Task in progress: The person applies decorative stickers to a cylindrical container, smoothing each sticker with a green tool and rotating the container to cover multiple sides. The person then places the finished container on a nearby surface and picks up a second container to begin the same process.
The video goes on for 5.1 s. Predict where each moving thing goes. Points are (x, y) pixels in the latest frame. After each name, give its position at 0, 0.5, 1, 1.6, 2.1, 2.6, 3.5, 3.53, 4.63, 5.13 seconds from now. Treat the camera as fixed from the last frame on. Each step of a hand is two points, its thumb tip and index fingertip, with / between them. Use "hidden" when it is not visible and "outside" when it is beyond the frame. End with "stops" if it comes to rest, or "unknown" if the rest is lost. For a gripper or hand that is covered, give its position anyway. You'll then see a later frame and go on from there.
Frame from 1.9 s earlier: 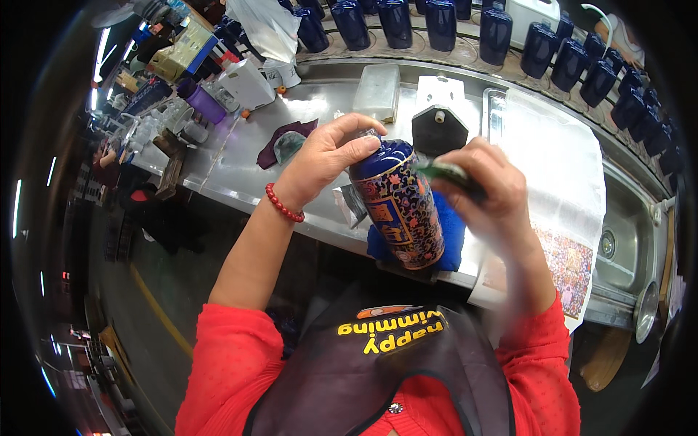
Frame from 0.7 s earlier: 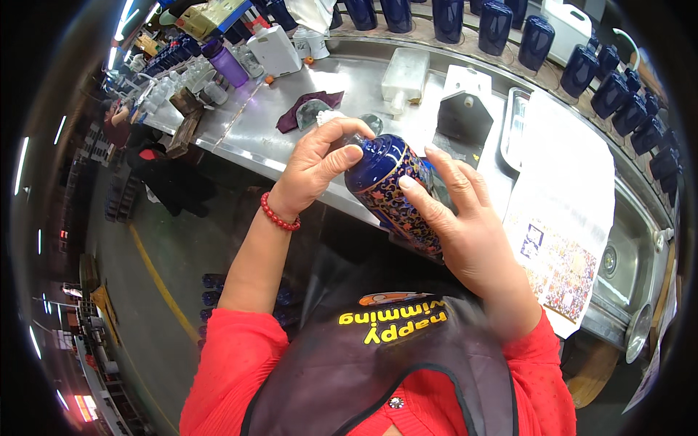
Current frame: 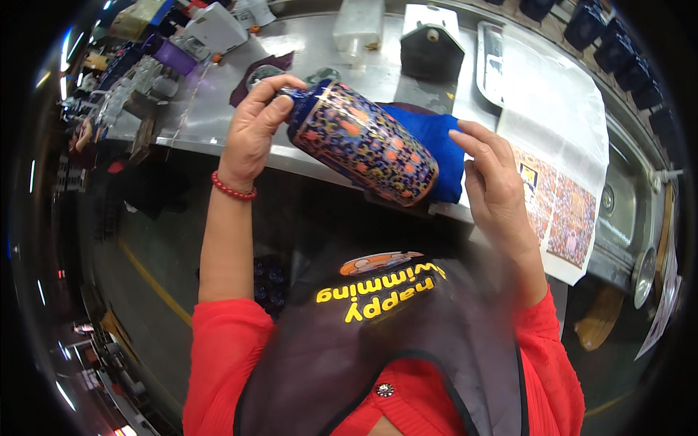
blue bottle with floral decoration: (360, 142) (362, 143) (321, 138) (228, 187) (205, 198) (200, 208) (199, 222) (199, 223) (202, 242) (241, 255)
green scraper: (429, 196) (437, 232) (419, 219) (346, 226) (300, 228) (271, 227) (244, 227) (245, 227) (265, 133) (271, 130)
left hand: (286, 97)/(304, 84) (285, 94)/(301, 83) (227, 91)/(244, 77) (140, 182)/(151, 155) (141, 186)/(152, 173) (151, 194)/(164, 195) (164, 219)/(174, 216) (164, 220)/(174, 217) (191, 238)/(188, 241) (236, 253)/(232, 258)
right hand: (473, 165)/(454, 133) (440, 234)/(423, 192) (423, 207)/(396, 162) (337, 220)/(302, 184) (291, 217)/(265, 198) (261, 219)/(246, 207) (231, 214)/(231, 219) (231, 215)/(232, 219) (260, 136)/(260, 134) (276, 146)/(280, 141)

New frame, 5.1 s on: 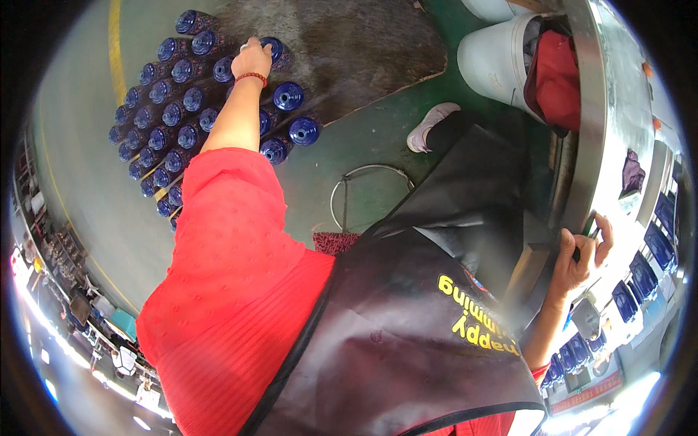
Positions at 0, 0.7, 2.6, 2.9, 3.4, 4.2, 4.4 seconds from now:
green scraper: (587, 238) (576, 218) (599, 376) (556, 342) hidden hidden hidden
glossy dark blue bottle: hidden hidden (575, 365) (554, 326) (567, 316) (571, 338) (571, 338)
left hand: (270, 44)/(255, 44) (274, 60)/(254, 58) (577, 378)/(608, 343) (578, 348)/(578, 330) (585, 332)/(584, 319) (538, 346)/(543, 324) (544, 336)/(543, 327)
right hand: (568, 224)/(573, 240) (550, 215)/(557, 222) (598, 385)/(603, 376) (580, 343)/(584, 321) (552, 351)/(560, 344) (519, 344)/(529, 334) (516, 344)/(527, 334)

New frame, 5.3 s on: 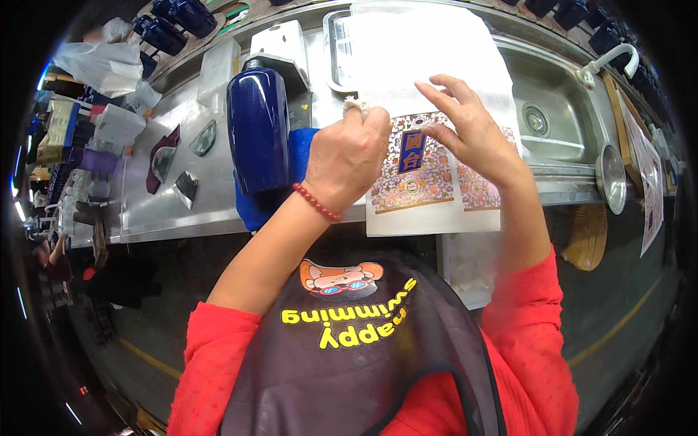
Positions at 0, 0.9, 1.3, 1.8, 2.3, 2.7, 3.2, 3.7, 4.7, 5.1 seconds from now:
glossy dark blue bottle: (258, 129) (258, 129) (259, 128) (238, 119) (265, 128) (273, 130) (282, 136) (257, 128) stops
floral sticker with blue label: (412, 161) (385, 53) (390, 52) (381, 18) (327, 33) (362, 39) (382, 53) (296, 22) (223, 164) (206, 193)
left hand: (383, 127)/(376, 126) (252, 178)/(227, 146) (268, 191)/(229, 133) (209, 155)/(208, 117) (282, 188)/(230, 131) (287, 194)/(243, 131) (294, 206)/(243, 140) (248, 180)/(219, 109) (216, 153)/(216, 140) (176, 207)/(172, 194)
right hand: (424, 127)/(416, 87) (383, 28)/(391, 25) (396, 24)/(403, 21) outside outside outside (397, 28)/(404, 24) (329, 5)/outside (260, 154)/(256, 133) (276, 190)/(269, 174)

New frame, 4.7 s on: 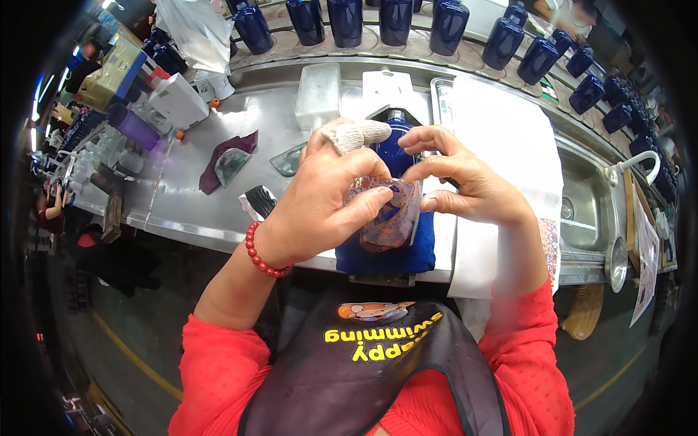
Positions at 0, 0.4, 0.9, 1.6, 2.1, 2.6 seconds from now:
floral sticker with blue label: (387, 213) (420, 249) (396, 195) (396, 185) stops
left hand: (380, 199)/(377, 184) (357, 248)/(353, 232) (369, 142)/(362, 156) (387, 192)/(375, 139) (384, 213)/(372, 142) (380, 232)/(376, 144)
right hand: (420, 215)/(409, 191) (488, 265)/(491, 254) (428, 150)/(438, 155) (414, 191)/(418, 144) (407, 207)/(419, 146) (405, 231)/(415, 154)

